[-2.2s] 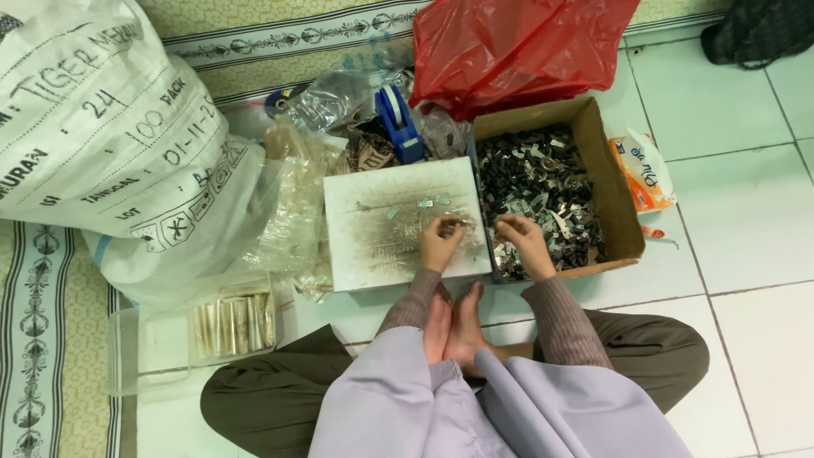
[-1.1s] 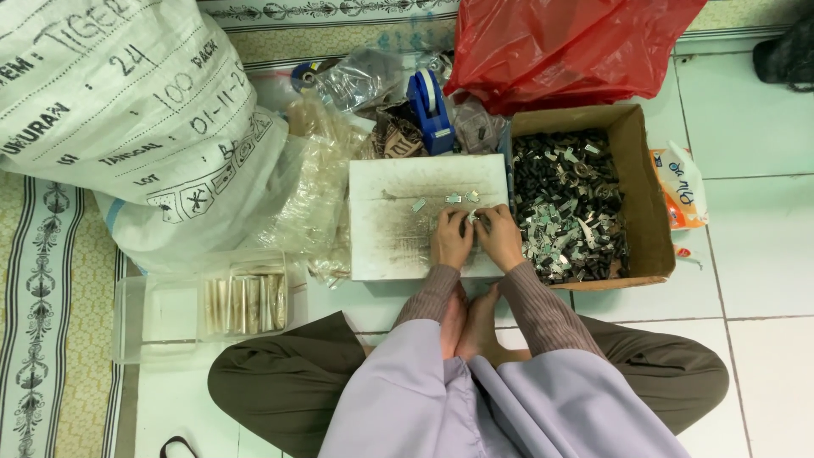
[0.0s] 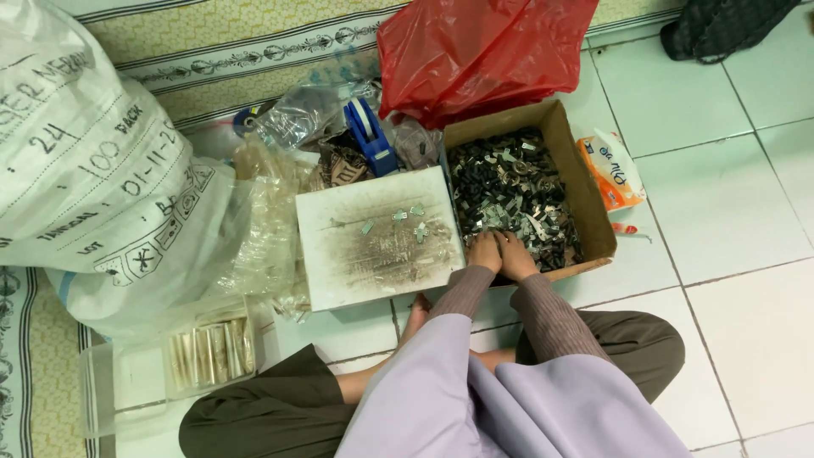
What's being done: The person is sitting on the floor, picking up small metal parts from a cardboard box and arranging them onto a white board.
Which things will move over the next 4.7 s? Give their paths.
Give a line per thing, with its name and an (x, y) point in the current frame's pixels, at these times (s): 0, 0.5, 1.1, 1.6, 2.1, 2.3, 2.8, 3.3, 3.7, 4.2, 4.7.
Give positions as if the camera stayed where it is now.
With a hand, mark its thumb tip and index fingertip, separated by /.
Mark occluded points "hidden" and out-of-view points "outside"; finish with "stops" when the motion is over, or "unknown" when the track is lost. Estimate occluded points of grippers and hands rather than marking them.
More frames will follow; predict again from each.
small silver metal clip: hidden hidden hidden (516, 223) (515, 220) (510, 215) (510, 219) (513, 221) (513, 225) (483, 236) (404, 238)
left hand: (492, 253)/(490, 235) (489, 253)/(488, 253) (498, 238)/(493, 222) (522, 225)/(510, 223) (504, 216)/(499, 217) (509, 218)/(502, 218) (507, 216)/(503, 216) (510, 222)/(508, 220) (514, 231)/(512, 225) (486, 250)/(483, 244) (397, 242)/(391, 240)
right hand: (518, 240)/(516, 235) (507, 241)/(507, 235) (505, 229)/(512, 221) (519, 215)/(522, 212) (526, 213)/(528, 203) (514, 211)/(515, 203) (517, 216)/(517, 215) (522, 217)/(522, 215) (519, 219)/(520, 214) (485, 241)/(487, 218) (408, 241)/(408, 236)

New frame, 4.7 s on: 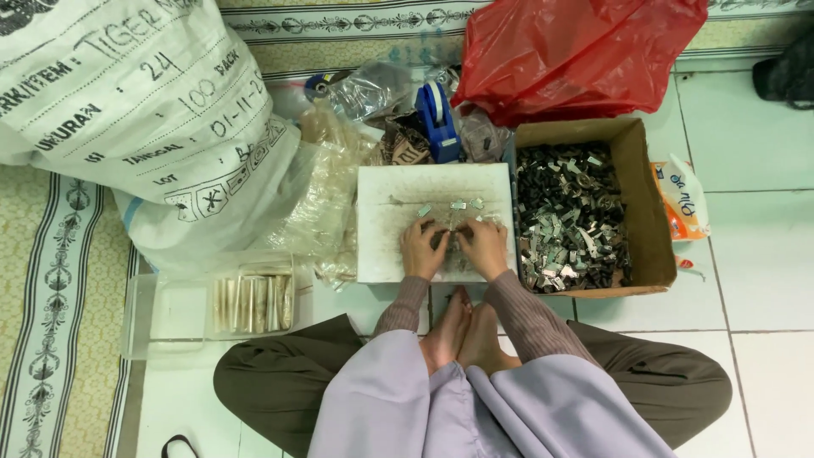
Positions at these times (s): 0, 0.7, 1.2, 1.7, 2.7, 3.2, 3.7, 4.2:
left hand: (448, 233)/(441, 230) (446, 235)/(444, 225) (452, 227)/(444, 214) (544, 263)/(545, 251) (562, 248)/(560, 234) (562, 225)/(558, 225) (559, 224)/(556, 221) (568, 235)/(565, 233)
right hand: (457, 235)/(457, 229) (456, 228)/(460, 226) (547, 237)/(550, 230) (538, 259)/(544, 248) (571, 238)/(572, 234) (577, 233)/(579, 224) (576, 230)/(582, 220) (582, 227)/(584, 226)

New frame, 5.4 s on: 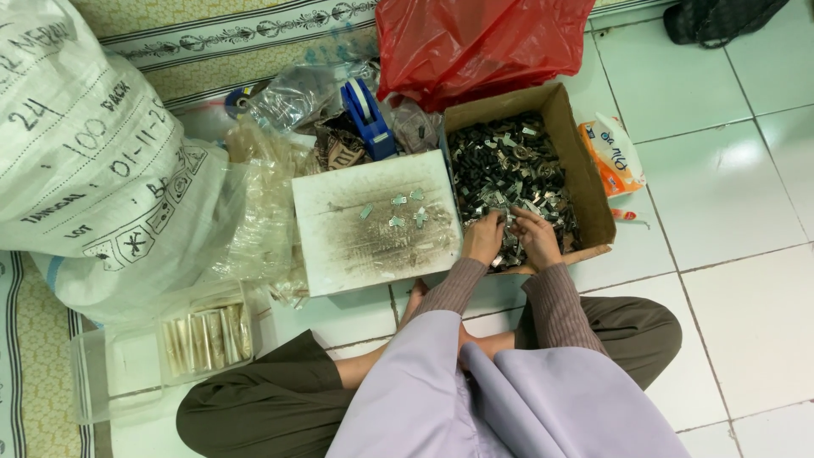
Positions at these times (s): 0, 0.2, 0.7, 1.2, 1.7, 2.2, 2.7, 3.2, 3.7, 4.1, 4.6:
small silver metal clip: (506, 214) (508, 215) (510, 214) (502, 220) (387, 244) (369, 233) stops
left hand: (505, 225)/(501, 216) (507, 223)/(502, 215) (505, 218)/(504, 214) (501, 226)/(497, 218) (371, 249)/(363, 248) (357, 241)/(348, 240) (359, 251)/(352, 238) (365, 251)/(348, 224) (350, 242)/(334, 223) (479, 224)/(475, 207) (490, 250)/(489, 229)
right hand: (514, 219)/(512, 204) (513, 219)/(512, 207) (515, 215)/(515, 208) (502, 217)/(500, 214) (397, 246)/(399, 240) (367, 237)/(368, 229) (365, 233)/(368, 226) (366, 233)/(361, 221) (431, 217)/(438, 196) (495, 224)/(505, 219) (495, 246)/(504, 218)

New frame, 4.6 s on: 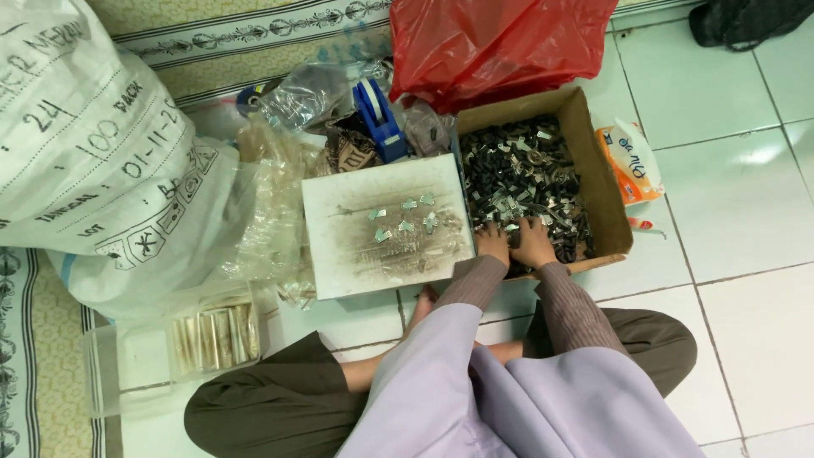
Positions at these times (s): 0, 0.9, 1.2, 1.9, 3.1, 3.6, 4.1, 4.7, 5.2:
small silver metal clip: hidden hidden (519, 214) (520, 210) (518, 211) (499, 226) (451, 251) (433, 256) (435, 250)
left hand: (501, 252)/(500, 231) (493, 243)/(495, 243) (519, 225)/(515, 212) (517, 212)/(514, 204) (516, 214)/(513, 215) (500, 229)/(499, 233) (439, 254)/(435, 252) (432, 261)/(422, 251) (430, 257)/(428, 251)
right hand: (507, 248)/(516, 221) (505, 241)/(501, 234) (524, 214)/(522, 211) (525, 207)/(528, 205) (519, 214)/(516, 208) (499, 227)/(497, 227) (466, 248)/(465, 240) (442, 255)/(447, 253) (438, 251)/(443, 246)

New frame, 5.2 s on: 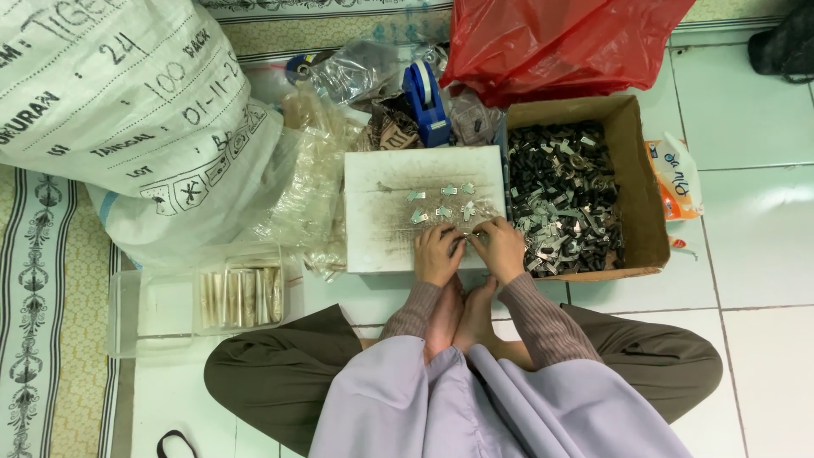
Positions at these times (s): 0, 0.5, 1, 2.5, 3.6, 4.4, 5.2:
small silver metal clip: (468, 235) (476, 237) (484, 238) stops
small silver metal clip: hidden hidden hidden (561, 212) (572, 213) (462, 233) (464, 240)
left hand: (462, 241)/(460, 236) (495, 231)/(492, 218) (536, 255)/(543, 231) (553, 205)/(549, 207) (573, 212)/(571, 209) (455, 231)/(455, 225) (466, 248)/(453, 227)
right hand: (471, 237)/(476, 232) (544, 219)/(544, 214) (547, 242)/(556, 226) (577, 213)/(581, 207) (575, 215)/(571, 213) (514, 235)/(510, 231) (479, 238)/(477, 233)

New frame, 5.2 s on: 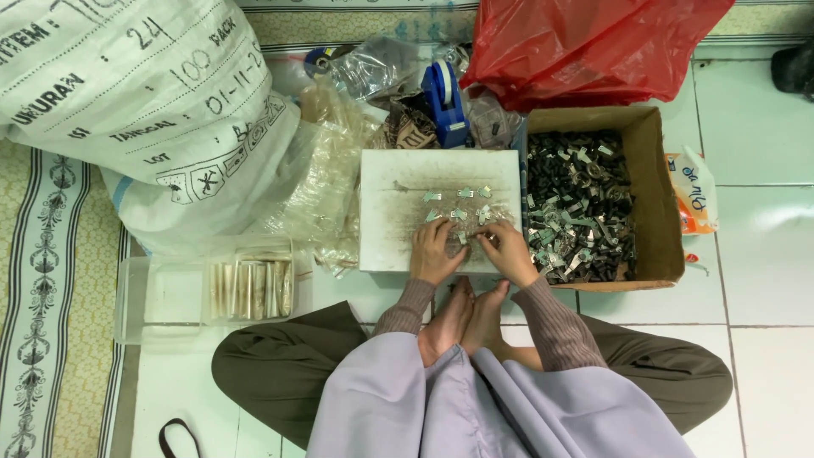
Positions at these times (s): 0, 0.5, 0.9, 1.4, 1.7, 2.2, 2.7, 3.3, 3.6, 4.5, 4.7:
left hand: (464, 246)/(453, 225) (464, 250)/(458, 233) (460, 238)/(455, 223) (558, 263)/(563, 244) (542, 265)/(542, 258) (533, 266)/(534, 270) (536, 262)/(533, 260) (566, 233)/(555, 227) (568, 222)/(565, 222) (569, 217)/(563, 218) (573, 225)/(563, 209)
right hand: (478, 237)/(477, 232) (463, 241)/(468, 231) (526, 219)/(528, 213) (566, 240)/(565, 236) (556, 247)/(565, 238) (546, 261)/(561, 239) (553, 249)/(559, 238) (588, 225)/(590, 226) (598, 221)/(598, 225) (588, 224)/(583, 225) (583, 226)/(576, 226)

